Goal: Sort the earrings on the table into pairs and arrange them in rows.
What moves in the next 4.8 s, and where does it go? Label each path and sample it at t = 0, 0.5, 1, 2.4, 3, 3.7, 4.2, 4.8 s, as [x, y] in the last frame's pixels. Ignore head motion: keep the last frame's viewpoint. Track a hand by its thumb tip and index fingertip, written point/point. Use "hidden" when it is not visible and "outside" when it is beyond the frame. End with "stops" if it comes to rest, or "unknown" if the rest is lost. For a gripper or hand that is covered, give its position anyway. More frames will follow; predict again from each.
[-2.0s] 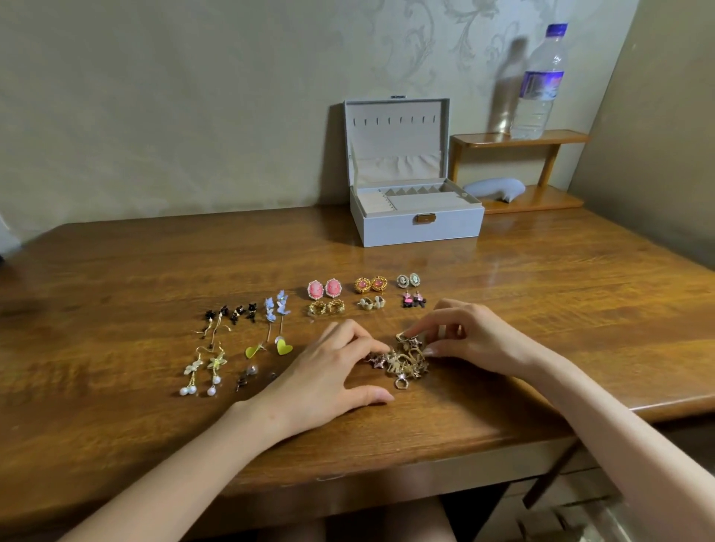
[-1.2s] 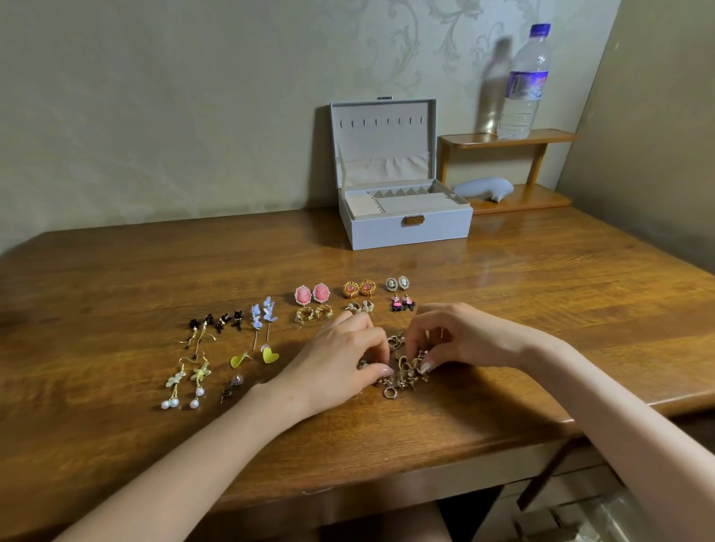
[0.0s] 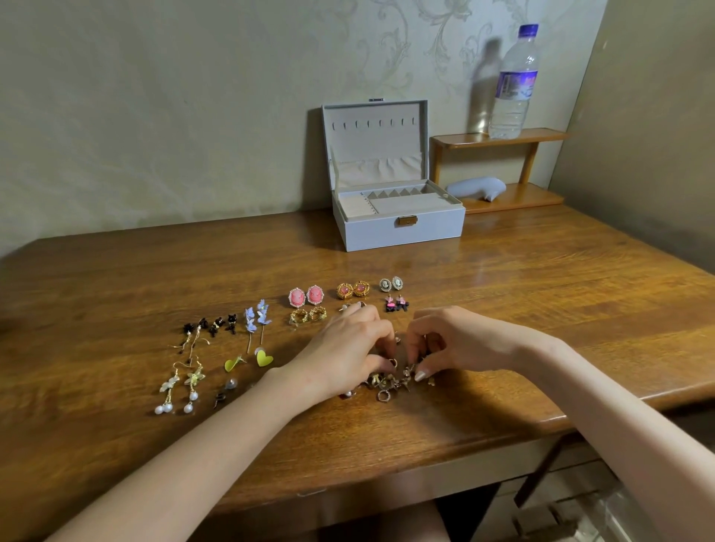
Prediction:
pearl stud earring: hidden [357, 392] [357, 392] [357, 392] [357, 392] [365, 397] [291, 375] [153, 362]
pearl stud earring: hidden hidden hidden hidden [437, 340] [437, 338] [393, 332] [221, 344]
left hand: [399, 357]/[397, 339] [372, 319]/[371, 320] [358, 336]/[356, 333] [354, 356]/[372, 347] [351, 385]/[352, 372] [374, 407]/[368, 392] [295, 378]/[294, 378] [160, 363]/[162, 363]
right hand: [411, 378]/[409, 363] [396, 345]/[389, 333] [405, 345]/[411, 335] [440, 337]/[410, 344] [439, 342]/[426, 337] [438, 343]/[429, 335] [392, 340]/[395, 329] [217, 344]/[225, 335]

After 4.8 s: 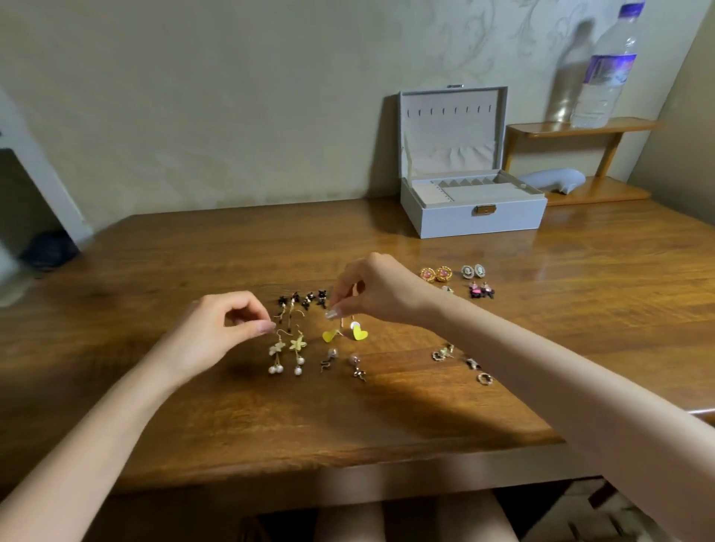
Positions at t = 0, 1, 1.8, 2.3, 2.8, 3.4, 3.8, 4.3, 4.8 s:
pearl stud earring: [274, 324] [234, 348] stops
pearl stud earring: [328, 313] [258, 342] stops
pink star earring: hidden hidden [523, 347] [527, 344] [532, 346] [547, 334] [528, 329] [500, 314] [458, 313]
pink star earring: [479, 348] [479, 348] [479, 348] [479, 348] [479, 348] [465, 325] [447, 310] [444, 309] [427, 309]
thin gold rectangular hoop earring: [478, 326] [478, 326] [478, 326] [478, 326] [462, 321] [460, 324] [460, 324] [460, 324] hidden
left hand: [272, 327]/[275, 327] [268, 311]/[267, 300] [483, 340]/[481, 325] [478, 338]/[484, 313] [469, 371]/[477, 320] [450, 328]/[450, 330] [433, 306]/[439, 306] [433, 309]/[446, 306] [433, 324]/[432, 309]
right hand: [325, 313]/[328, 306] [282, 317]/[283, 307] [534, 353]/[518, 344] [530, 348]/[527, 341] [533, 349]/[535, 347] [545, 338]/[551, 328] [531, 339]/[523, 325] [503, 322]/[500, 314] [459, 324]/[452, 313]

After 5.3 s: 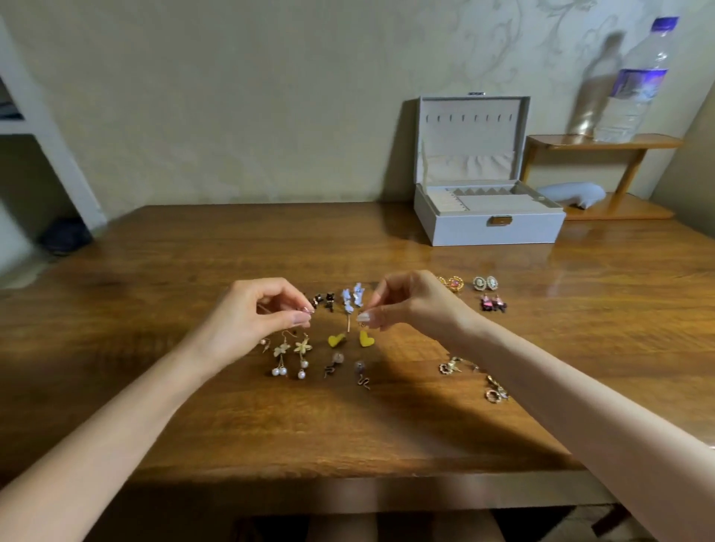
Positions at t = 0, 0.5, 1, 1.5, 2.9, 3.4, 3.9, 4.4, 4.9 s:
pink star earring: [362, 315] [272, 307] [267, 326] stops
pink star earring: [307, 313] [246, 322] [243, 330] stops
thin gold rectangular hoop earring: hidden hidden hidden hidden [463, 340] [443, 350] [441, 363] [445, 357] [431, 333]
left hand: [311, 319]/[315, 311] [249, 328]/[248, 323] [247, 330]/[246, 320] [356, 347]/[359, 333] [478, 424]/[490, 350] [453, 355]/[453, 335] [447, 371]/[444, 356] [452, 360]/[442, 352] [432, 335]/[431, 329]
right hand: [363, 320]/[366, 316] [277, 310]/[275, 306] [264, 321]/[261, 307] [413, 328]/[410, 317] [561, 391]/[512, 368] [548, 379]/[523, 362] [501, 391]/[486, 380] [500, 384]/[492, 370] [491, 378]/[483, 372]

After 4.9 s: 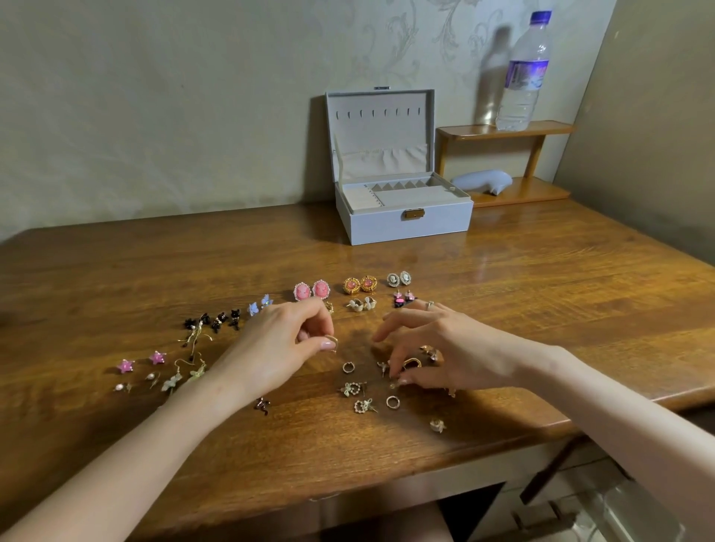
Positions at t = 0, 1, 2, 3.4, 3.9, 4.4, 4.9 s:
thin gold rectangular hoop earring: [332, 342] [316, 344] [315, 335] stops
thin gold rectangular hoop earring: [397, 381] [345, 338] [325, 334] [328, 334] [328, 334] hidden hidden
gold oval hoop earring: [411, 363] [411, 363] hidden hidden [431, 364] [361, 324] [356, 335]
gold oval hoop earring: [445, 374] [445, 374] hidden [446, 392] [438, 389] [431, 362] [379, 331]
left hand: [336, 343]/[333, 338] [320, 353]/[311, 341] [313, 338]/[310, 325] [436, 363]/[437, 344] [436, 362]/[430, 351] [375, 316]/[373, 314] [361, 325]/[358, 307]
right hand: [396, 380]/[389, 374] [344, 327]/[340, 319] [329, 330]/[333, 324] [432, 387]/[436, 369] [431, 394]/[438, 374] [423, 368]/[433, 356] [369, 326]/[377, 320]

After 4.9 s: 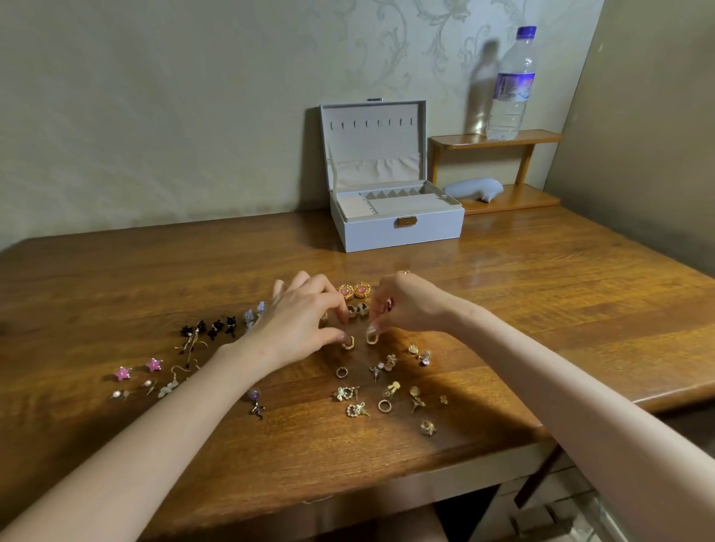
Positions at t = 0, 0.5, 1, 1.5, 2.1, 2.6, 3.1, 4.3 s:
small gold and white drop earring: [392, 389] [392, 389] [392, 389] [392, 389] [385, 387] [376, 350] [388, 336] [399, 338]
small gold and white drop earring: [390, 362] [390, 362] [390, 362] [388, 365] [406, 353] [421, 343] [419, 323] [414, 331]
left hand: [354, 331]/[351, 313] [363, 335]/[360, 320] [376, 361]/[371, 343] [378, 371]/[376, 364] [392, 384]/[391, 381] [380, 342]/[380, 342] [393, 324]/[393, 328] [406, 332]/[392, 321]
right hand: [362, 332]/[369, 326] [364, 343]/[365, 324] [388, 360]/[385, 351] [385, 368]/[384, 353] [391, 366]/[394, 353] [424, 348]/[421, 341] [421, 324]/[416, 320] [412, 327]/[406, 323]

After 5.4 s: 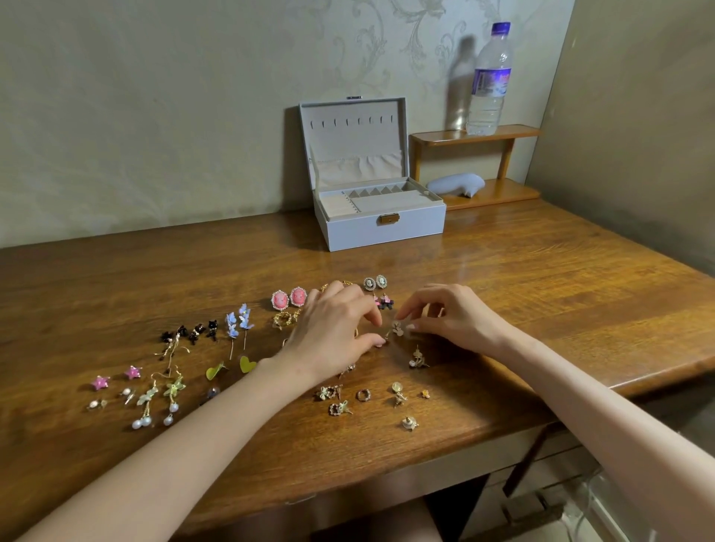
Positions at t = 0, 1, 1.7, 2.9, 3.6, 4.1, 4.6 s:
crystal stud earring: [346, 372] [346, 372] [346, 372] [346, 372] [346, 372] [347, 384] [334, 355]
left hand: [389, 332]/[384, 317] [369, 318]/[378, 311] [364, 339]/[389, 325] [343, 421]/[347, 389] [315, 389]/[323, 376] [353, 380]/[357, 365] [344, 357]/[335, 351]
right hand: [407, 329]/[398, 321] [408, 327]/[404, 318] [401, 324]/[395, 317] [418, 336]/[422, 338] [418, 367]/[422, 357] [414, 368]/[418, 359] [414, 348]/[414, 343]

